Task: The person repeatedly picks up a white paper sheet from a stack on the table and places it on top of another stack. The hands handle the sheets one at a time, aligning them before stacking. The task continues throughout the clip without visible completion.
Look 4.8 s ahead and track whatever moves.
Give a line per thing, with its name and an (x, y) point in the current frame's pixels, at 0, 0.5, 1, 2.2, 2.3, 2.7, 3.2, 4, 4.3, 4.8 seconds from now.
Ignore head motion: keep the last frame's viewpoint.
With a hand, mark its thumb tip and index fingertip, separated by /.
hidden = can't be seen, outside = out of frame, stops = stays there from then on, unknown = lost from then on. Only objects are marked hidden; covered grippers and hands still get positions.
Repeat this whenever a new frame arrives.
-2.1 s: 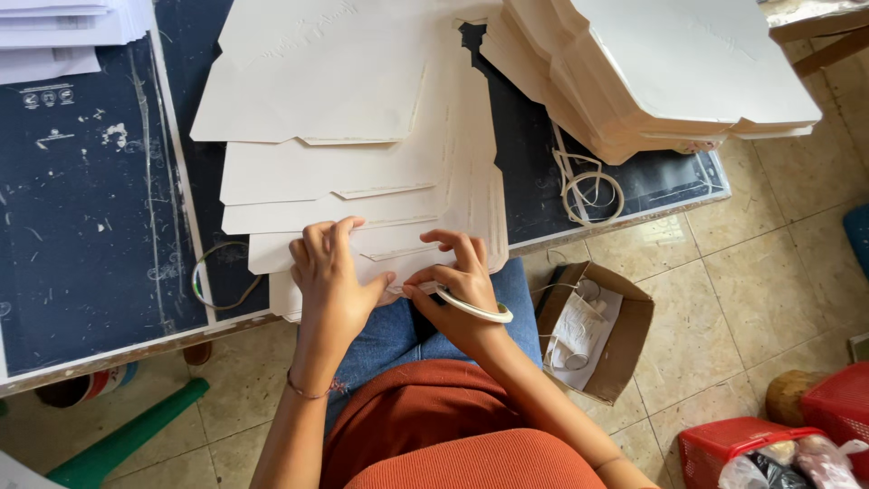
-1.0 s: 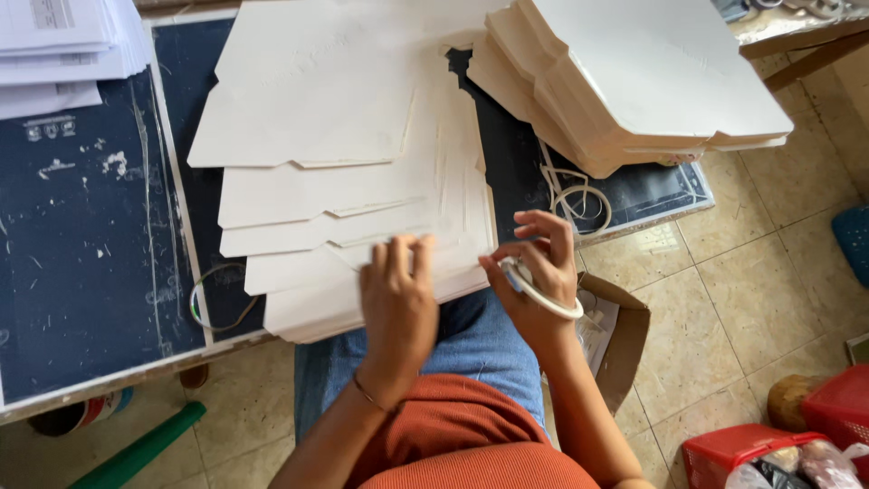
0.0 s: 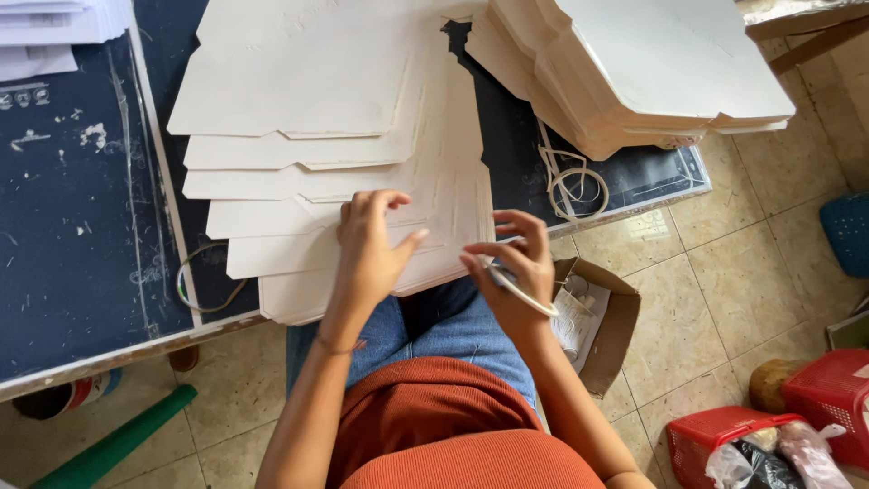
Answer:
white tape roll: (520, 289) (460, 304) (535, 271) (515, 281) (519, 299) (467, 305) (459, 304) (457, 302) (533, 272) (531, 270)
left hand: (422, 237)/(402, 204) (389, 284)/(349, 226) (389, 285)/(353, 226) (445, 244)/(408, 199) (444, 243)/(408, 198) (383, 278)/(346, 216) (375, 272)/(354, 229) (388, 287)/(354, 233) (386, 288)/(355, 233) (448, 269)/(421, 214)
right hand: (464, 252)/(469, 246) (400, 277)/(405, 273) (478, 248)/(492, 248) (466, 244)/(471, 247) (467, 255)/(471, 258) (405, 284)/(410, 280) (402, 282)/(409, 280) (404, 277)/(412, 278) (473, 252)/(488, 251) (479, 255)/(495, 249)

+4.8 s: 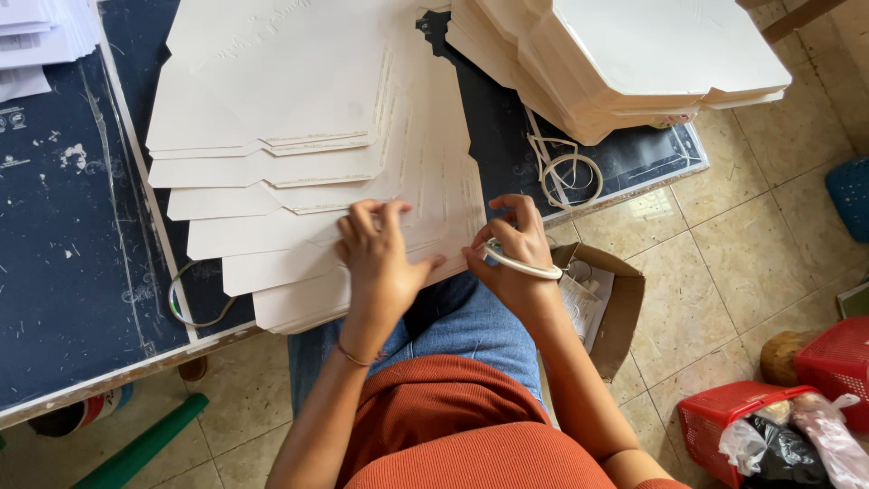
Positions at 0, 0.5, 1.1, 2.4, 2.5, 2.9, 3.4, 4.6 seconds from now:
white tape roll: (521, 264) (507, 253) (513, 294) (520, 272) (526, 271) (498, 263) (505, 276) (531, 268)
white die-cut paper sheet: (333, 293) (316, 263) (322, 263) (322, 263) (322, 263) hidden hidden hidden
white die-cut paper sheet: hidden (324, 296) (324, 296) (324, 296) (360, 287) (382, 245) (318, 261) (318, 261)
left hand: (438, 268)/(406, 214) (418, 245)/(401, 202) (431, 242)/(397, 205) (444, 267)/(419, 221) (469, 277)/(455, 233) (410, 271)/(391, 218) (436, 253)/(405, 217) (381, 292)/(345, 235)
right hand: (467, 251)/(483, 245) (454, 229)/(460, 227) (460, 252)/(464, 252) (470, 247)/(486, 249) (470, 239)/(483, 241) (449, 238)/(457, 234) (455, 246)/(459, 248) (477, 247)/(489, 249)

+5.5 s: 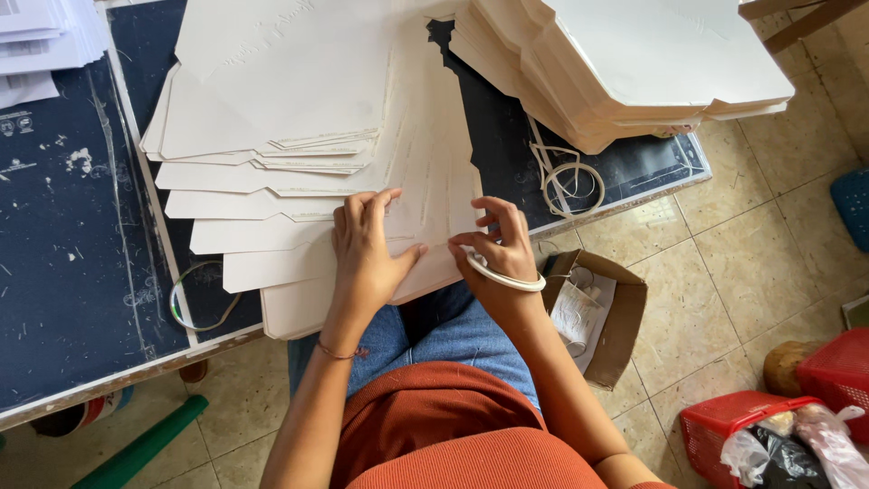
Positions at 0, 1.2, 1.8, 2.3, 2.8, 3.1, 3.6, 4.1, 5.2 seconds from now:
white tape roll: (505, 276) (462, 320) (534, 278) (511, 273) (506, 287) (520, 297) (458, 319) (538, 278) (514, 277)
white die-cut paper sheet: (323, 261) (272, 270) (272, 270) hidden hidden hidden hidden hidden hidden
white die-cut paper sheet: (312, 304) (312, 304) (312, 304) (398, 238) (317, 260) (317, 260) (317, 260) (317, 260) hidden
left hand: (422, 255)/(397, 194) (388, 299)/(352, 233) (443, 280)/(417, 211) (379, 243)/(391, 200) (438, 253)/(399, 194) (430, 250)/(402, 196) (388, 300)/(348, 233) (394, 298)/(363, 236) (437, 254)/(402, 189)
right hand: (454, 241)/(459, 239) (406, 287)/(408, 288) (475, 259)/(495, 260) (452, 248)/(462, 238) (456, 253)/(459, 251) (464, 264)/(467, 256) (393, 295)/(398, 294) (484, 259)/(497, 258) (461, 244)/(467, 243)

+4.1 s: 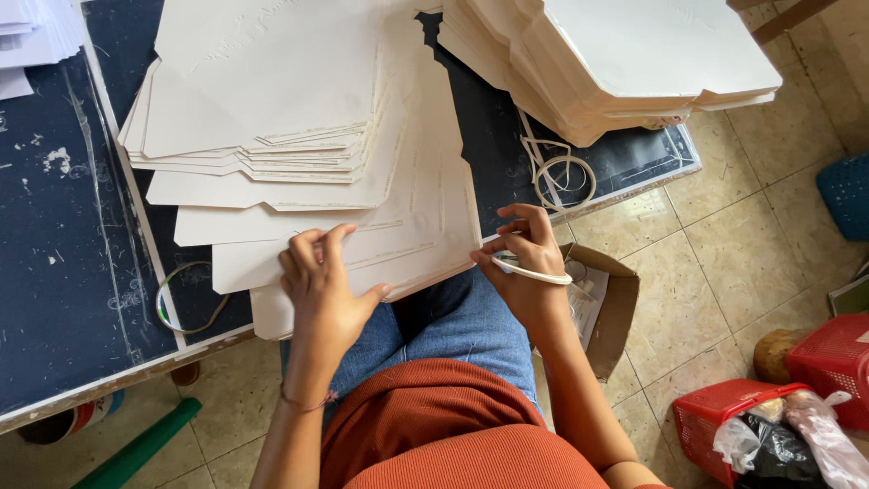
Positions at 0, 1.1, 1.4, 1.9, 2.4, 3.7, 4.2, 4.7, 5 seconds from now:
white tape roll: (530, 270) (505, 270) (519, 301) (451, 303) (533, 267) (509, 296) (451, 316) (534, 271) (527, 272)
left hand: (385, 294)/(351, 232) (427, 249)/(390, 183) (428, 249)/(392, 185) (377, 293)/(338, 228) (388, 292)/(347, 227) (426, 245)/(396, 211) (373, 293)/(340, 260) (380, 298)/(345, 261) (447, 271)/(407, 225)
right hand: (475, 252)/(488, 252) (451, 237)/(457, 236) (460, 262)/(463, 263) (393, 289)/(400, 284) (474, 249)/(489, 248) (448, 264)/(452, 261) (389, 291)/(391, 288) (475, 251)/(489, 251) (473, 249)/(490, 250)

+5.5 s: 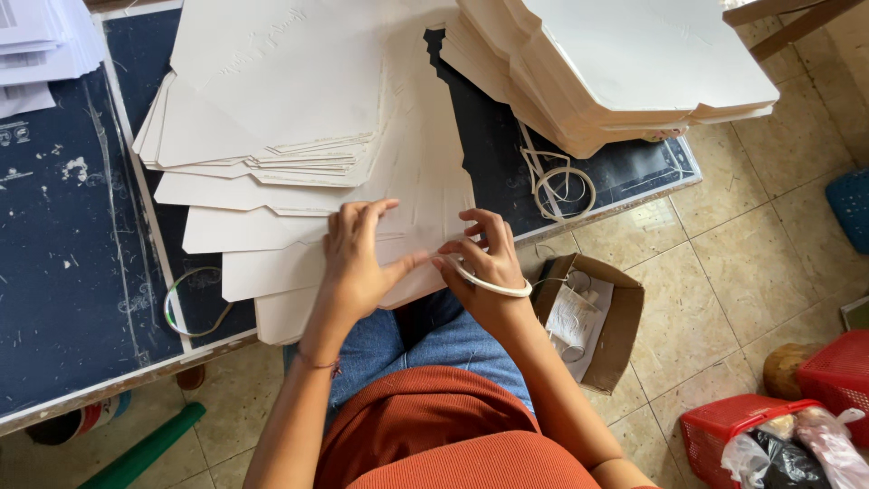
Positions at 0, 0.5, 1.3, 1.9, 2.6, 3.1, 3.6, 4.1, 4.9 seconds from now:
white tape roll: (489, 280) (505, 288) (453, 311) (528, 280) (498, 276) (527, 276) (523, 268) (492, 263) (497, 299)
white die-cut paper sheet: (394, 244) (266, 275) (266, 275) (266, 275) hidden hidden hidden hidden hidden
white die-cut paper sheet: hidden (336, 294) (336, 294) (336, 294) (388, 240) (317, 274) (319, 289) (376, 244) (276, 253)
left hand: (424, 263)/(395, 205) (432, 256)/(395, 205) (377, 305)/(338, 242) (399, 297)/(364, 231) (378, 257)/(389, 224) (433, 273)/(420, 238) (428, 281)/(408, 221) (409, 271)/(378, 199) (423, 246)/(392, 200)
right hand: (435, 257)/(445, 251) (456, 252)/(459, 252) (388, 299)/(398, 295) (470, 262)/(483, 263) (444, 247)/(447, 242) (464, 247)/(468, 251) (457, 233)/(460, 238) (442, 242)/(443, 236) (448, 258)/(448, 257)

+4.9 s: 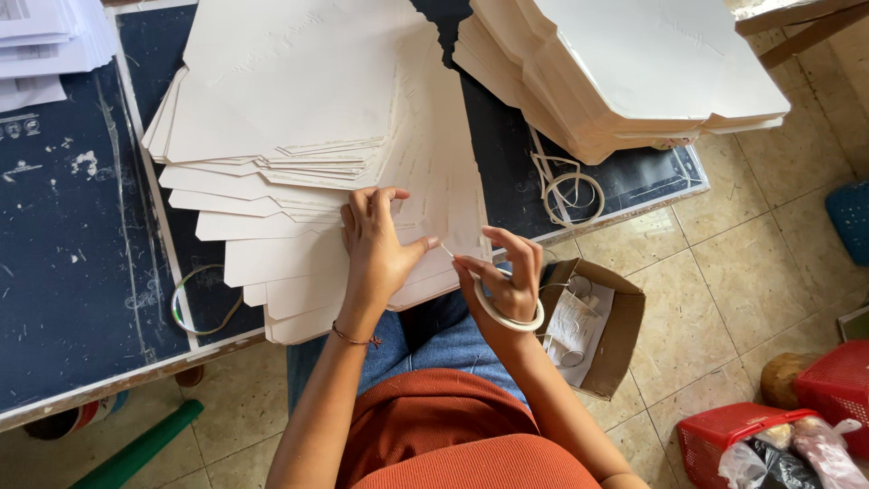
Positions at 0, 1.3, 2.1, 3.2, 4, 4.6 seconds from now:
white tape roll: (508, 303) (514, 286) (548, 269) (507, 295) (484, 280) (512, 273)
white die-cut paper sheet: (323, 292) (323, 292) (408, 244) (343, 268) stops
left hand: (432, 247)/(403, 200) (391, 291)/(354, 240) (376, 250)/(385, 231) (433, 239)/(403, 185) (367, 281)/(326, 219) (443, 263)/(417, 212)
right hand: (459, 260)/(460, 259) (457, 260)/(468, 261) (492, 225)/(504, 232) (457, 249)/(457, 248) (428, 256)/(439, 249) (460, 247)/(477, 245)

